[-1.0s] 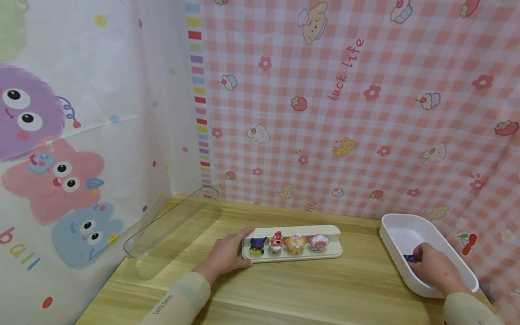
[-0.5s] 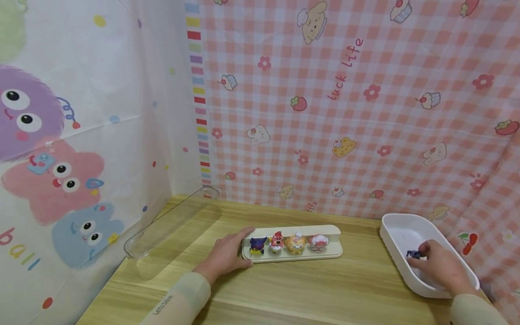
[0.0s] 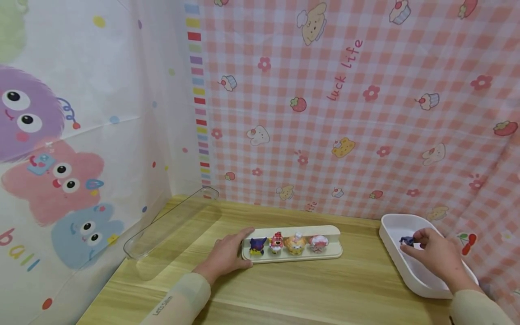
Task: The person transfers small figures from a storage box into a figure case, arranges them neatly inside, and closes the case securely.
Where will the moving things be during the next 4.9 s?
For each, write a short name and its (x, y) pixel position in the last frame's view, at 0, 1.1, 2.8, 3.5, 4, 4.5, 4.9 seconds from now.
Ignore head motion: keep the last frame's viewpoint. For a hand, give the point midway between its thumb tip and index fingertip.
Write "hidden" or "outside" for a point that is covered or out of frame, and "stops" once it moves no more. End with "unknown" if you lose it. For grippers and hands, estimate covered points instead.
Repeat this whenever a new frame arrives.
small dark blue figure: (408, 242) (347, 242) (334, 244) stops
right hand: (399, 240) (341, 242) (328, 242) (327, 242) (332, 242) (341, 243) (343, 246)

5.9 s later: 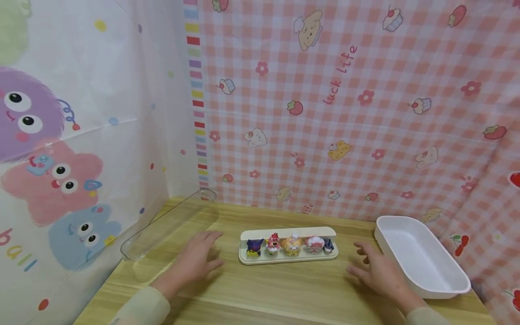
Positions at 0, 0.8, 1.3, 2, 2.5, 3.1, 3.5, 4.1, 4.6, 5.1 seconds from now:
clear plastic case lid: (171, 233) (171, 233) (171, 231) (197, 214) (249, 213) (284, 229) (287, 226) (293, 209) (292, 214) (291, 220)
left hand: (223, 242) (163, 229) (160, 237) (175, 230) (213, 221) (244, 227) (239, 220) (247, 213) (248, 215) (249, 218)
right hand: (345, 251) (348, 253) (348, 253) (344, 242) (324, 214) (315, 219) (323, 221) (339, 196) (336, 200) (335, 204)

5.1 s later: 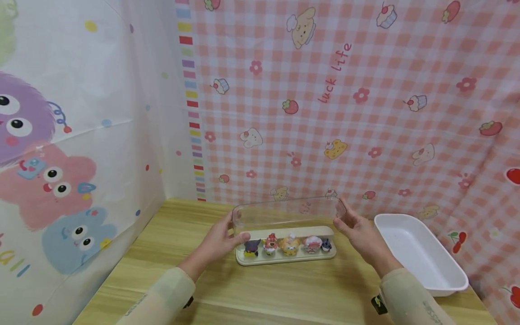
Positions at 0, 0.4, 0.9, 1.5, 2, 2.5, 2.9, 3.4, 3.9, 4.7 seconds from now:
clear plastic case lid: (288, 220) (287, 223) (287, 223) (287, 225) (287, 226) (288, 228) (288, 230) (288, 233) (288, 235) hidden
left hand: (246, 219) (246, 219) (246, 219) (246, 220) (245, 222) (247, 224) (249, 226) (250, 229) (250, 231) unknown
right hand: (332, 203) (331, 206) (331, 207) (336, 204) (336, 205) (336, 207) (337, 209) (336, 213) (335, 214) unknown

